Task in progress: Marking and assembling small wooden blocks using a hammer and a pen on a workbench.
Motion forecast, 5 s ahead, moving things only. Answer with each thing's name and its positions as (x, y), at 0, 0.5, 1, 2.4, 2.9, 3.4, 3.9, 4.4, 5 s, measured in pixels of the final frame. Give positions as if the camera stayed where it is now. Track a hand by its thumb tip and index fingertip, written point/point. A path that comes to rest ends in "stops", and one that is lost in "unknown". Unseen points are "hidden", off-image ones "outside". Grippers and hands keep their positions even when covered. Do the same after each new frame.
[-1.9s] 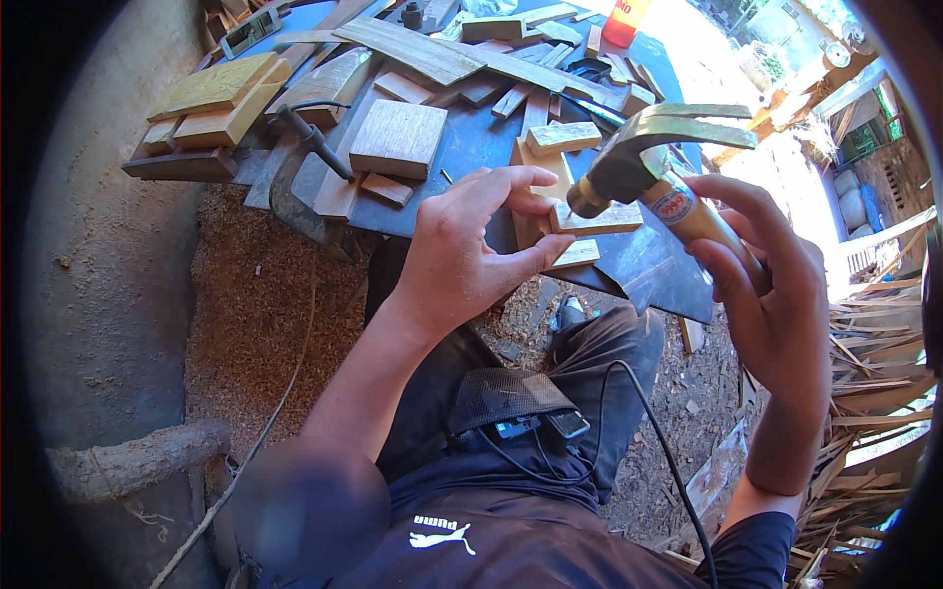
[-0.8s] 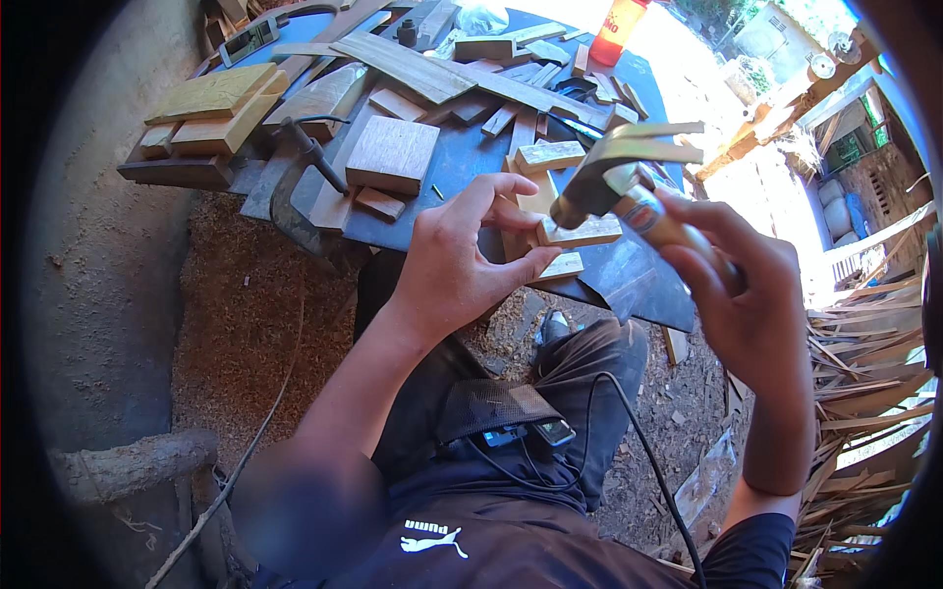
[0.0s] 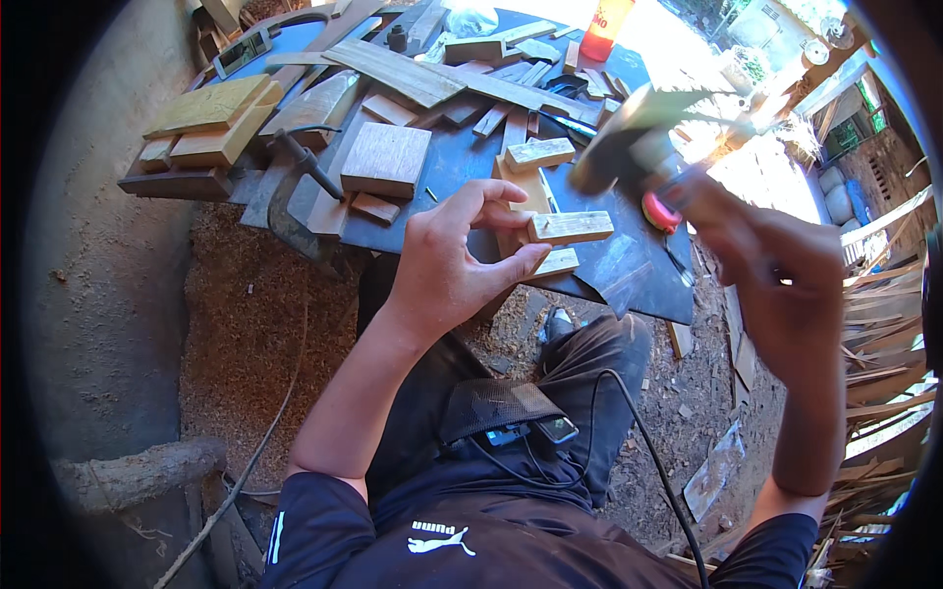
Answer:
claw hammer with wooden handle: (678, 184) (733, 190) (676, 204) (644, 228) (652, 232) stops
small four-legged wooden stool: (536, 206) (559, 204) (542, 203) (532, 197) (488, 183) (509, 202) (493, 174) (494, 171) (502, 170)
left hand: (539, 250)/(520, 195) (561, 250)/(543, 192) (542, 248)/(524, 191) (541, 188)/(520, 159) (552, 145)/(500, 123) (485, 180)/(457, 127) (489, 257)/(423, 155) (440, 231)/(424, 178) (471, 240)/(452, 210)
right hand: (717, 232)/(707, 177) (745, 259)/(745, 206) (684, 236)/(675, 172) (622, 227)/(629, 188) (539, 251)/(558, 184) (559, 240)/(560, 208) (548, 215)/(561, 174) (515, 251)/(532, 199) (540, 240)/(558, 183)

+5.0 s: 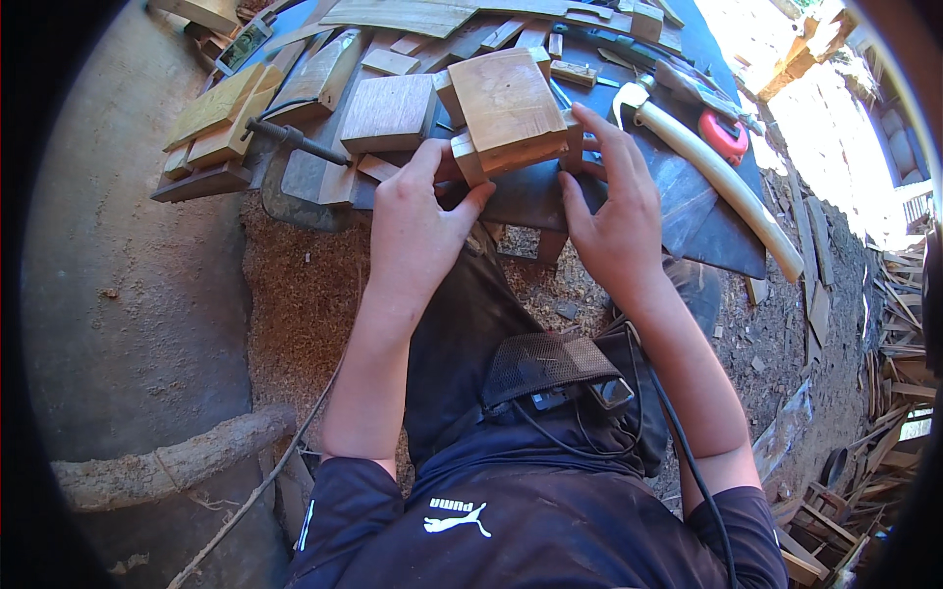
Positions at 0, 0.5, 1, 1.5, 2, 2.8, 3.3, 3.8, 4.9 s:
small four-legged wooden stool: (505, 106) (524, 116) (505, 114) stops
left hand: (492, 189)/(467, 160) (550, 205)/(509, 192) (570, 216)/(553, 163) (570, 305)/(570, 316) (502, 303)/(500, 311) (424, 275)/(412, 298) (436, 280)/(420, 281) (428, 124)/(397, 78) (497, 150)/(473, 63)
right hand: (572, 180)/(580, 112) (616, 178)/(630, 142) (581, 177)/(582, 132) (629, 167)/(622, 157) (581, 142)/(585, 119) (567, 156)/(553, 143) (631, 130)/(647, 136) (557, 106)/(541, 85) (546, 103)/(538, 91)

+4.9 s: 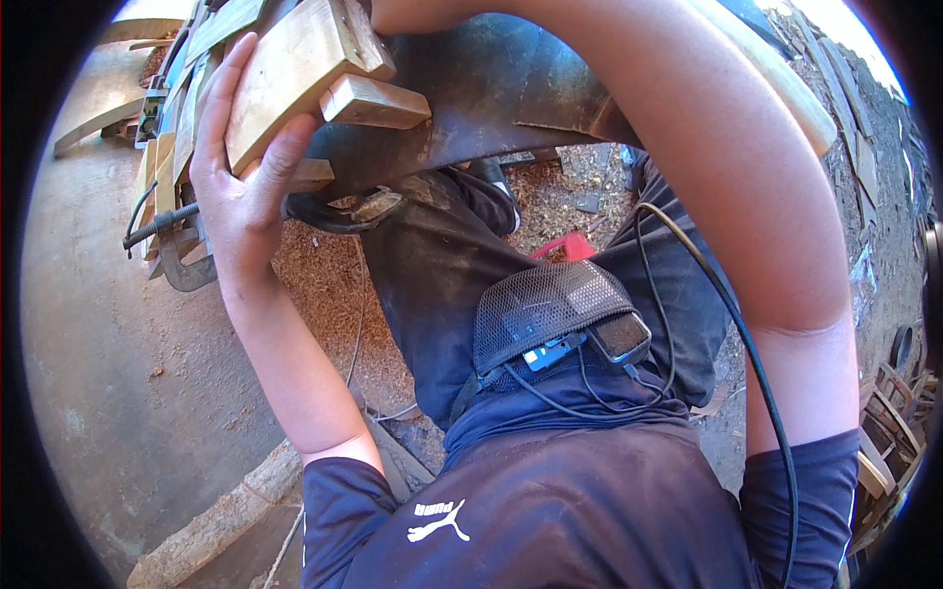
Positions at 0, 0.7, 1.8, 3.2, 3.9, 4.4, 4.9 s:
small four-legged wooden stool: (306, 77) (298, 89) (295, 100) (327, 35) (344, 52) stops
short thin pale wooden slat: (228, 74) (228, 74) (228, 74) (228, 74) (228, 74) (228, 74) (256, 81)
left hand: (312, 115)/(256, 40) (306, 116)/(252, 40) (331, 112)/(259, 37) (424, 217)/(446, 229) (435, 237)/(430, 260) (261, 99)/(252, 106) (286, 77)/(259, 77)
right hand: (379, 12)/(372, 2) (436, 88)/(418, 70) (415, 92)/(423, 86) outside (621, 79)/(616, 78) (657, 81)/(645, 88) (673, 59)/(660, 83)

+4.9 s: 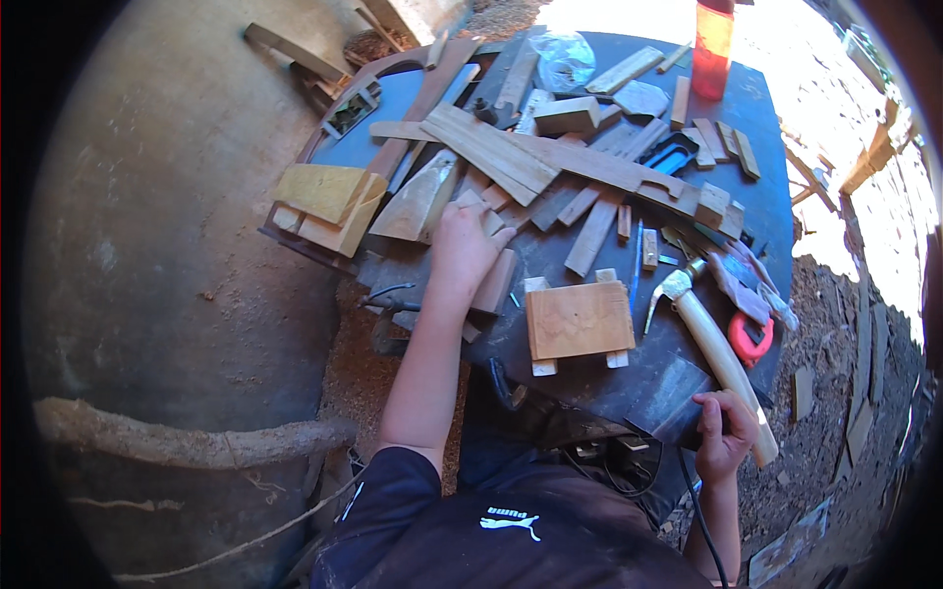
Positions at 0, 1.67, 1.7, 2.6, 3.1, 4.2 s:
short thin pale wooden slat: (486, 218) (634, 306) (634, 307) (618, 300) (552, 301) (581, 315)
left hand: (506, 232)/(484, 208) (584, 317)/(583, 299) (587, 318)/(586, 297) (573, 314)/(568, 273) (502, 316)/(500, 278) (538, 327)/(530, 291)
right hand: (709, 398)/(697, 402) (699, 395)/(689, 394) (699, 394)/(689, 393) (693, 393)/(683, 389) (692, 392)/(682, 389) (695, 386)/(688, 384)

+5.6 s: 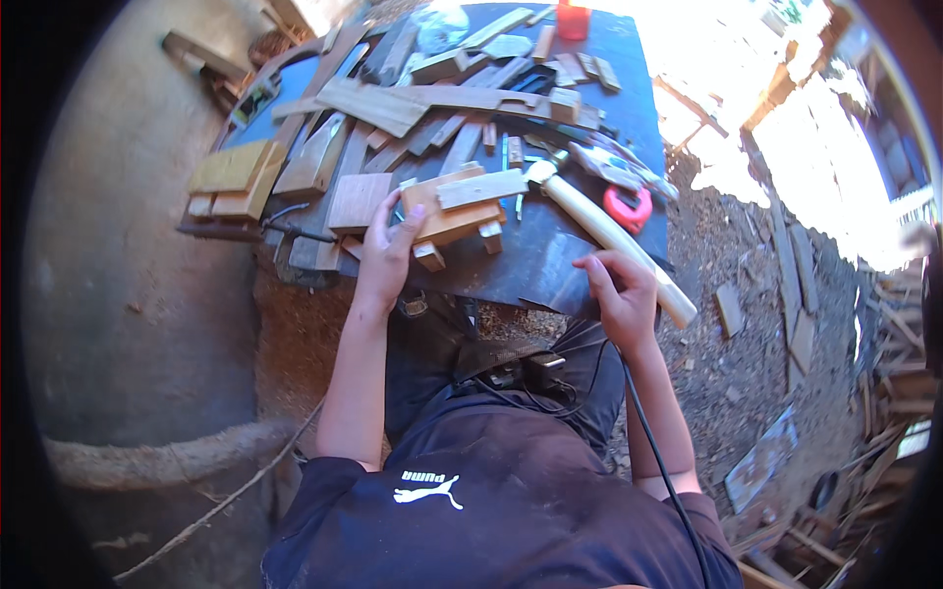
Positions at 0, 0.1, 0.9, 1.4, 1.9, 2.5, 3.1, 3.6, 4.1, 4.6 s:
small four-legged wooden stool: (449, 211) (452, 212) (469, 233) (452, 213) (459, 208) (464, 220) (455, 210) stops
short thin pale wooden slat: (482, 188) (482, 188) (482, 188) (482, 188) (482, 188) (482, 188) (491, 202) (517, 232) stops
long light-brown wooden bar: (544, 43) (544, 43) (544, 43) (544, 43) (544, 43) (565, 57) (531, 197) (463, 191) (467, 199) (472, 197)
left hand: (415, 208)/(405, 194) (423, 212)/(408, 190) (455, 264)/(425, 223) (435, 227)/(412, 192) (441, 220)/(420, 186) (470, 261)/(431, 197) (460, 243)/(421, 184) (427, 232)/(418, 181) (387, 198)/(415, 180) (388, 195)/(409, 176)
right hand: (585, 264)/(578, 269) (583, 268)/(578, 273) (626, 309)/(624, 328) (618, 282)/(607, 293) (585, 197)/(584, 200) (562, 65)/(582, 69) (583, 227)/(572, 204) (522, 206)/(508, 179) (519, 201)/(518, 158) (520, 204)/(522, 155)

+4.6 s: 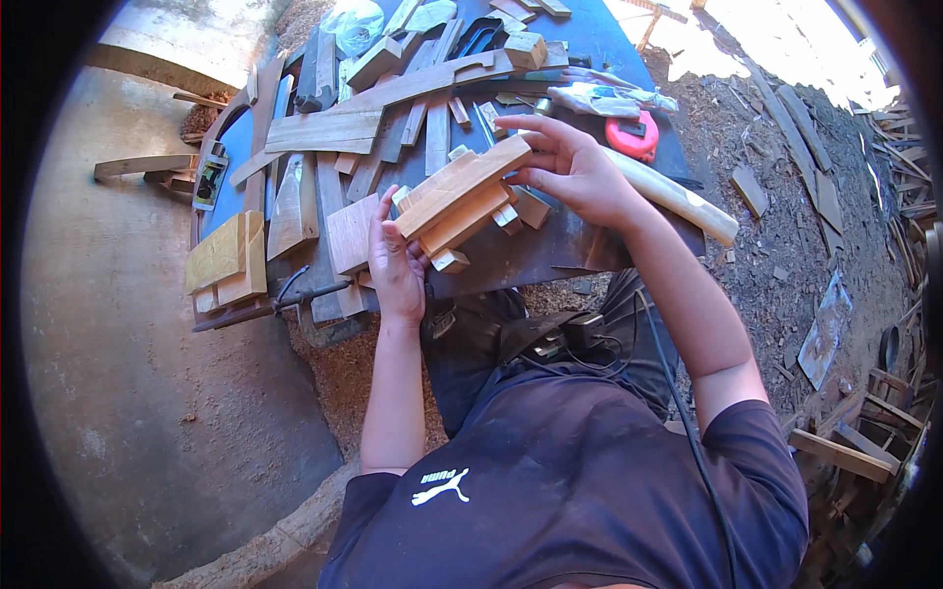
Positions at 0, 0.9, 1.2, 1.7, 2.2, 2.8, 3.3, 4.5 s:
small four-legged wooden stool: (457, 214) (457, 209) (459, 208) (457, 209) (455, 207) (474, 206) (461, 209) (474, 204)
left hand: (377, 222)/(389, 188) (406, 210)/(389, 185) (403, 212)/(389, 184) (397, 218)/(386, 186) (394, 216)/(386, 183) (404, 209)/(413, 186) (416, 192)/(425, 185) (434, 187)/(420, 176)
right hand: (519, 176)/(499, 122) (516, 160)/(508, 118) (515, 160)/(505, 120) (512, 167)/(498, 125) (526, 155)/(513, 107) (548, 155)/(531, 117) (570, 130)/(559, 97) (528, 80)/(535, 69)

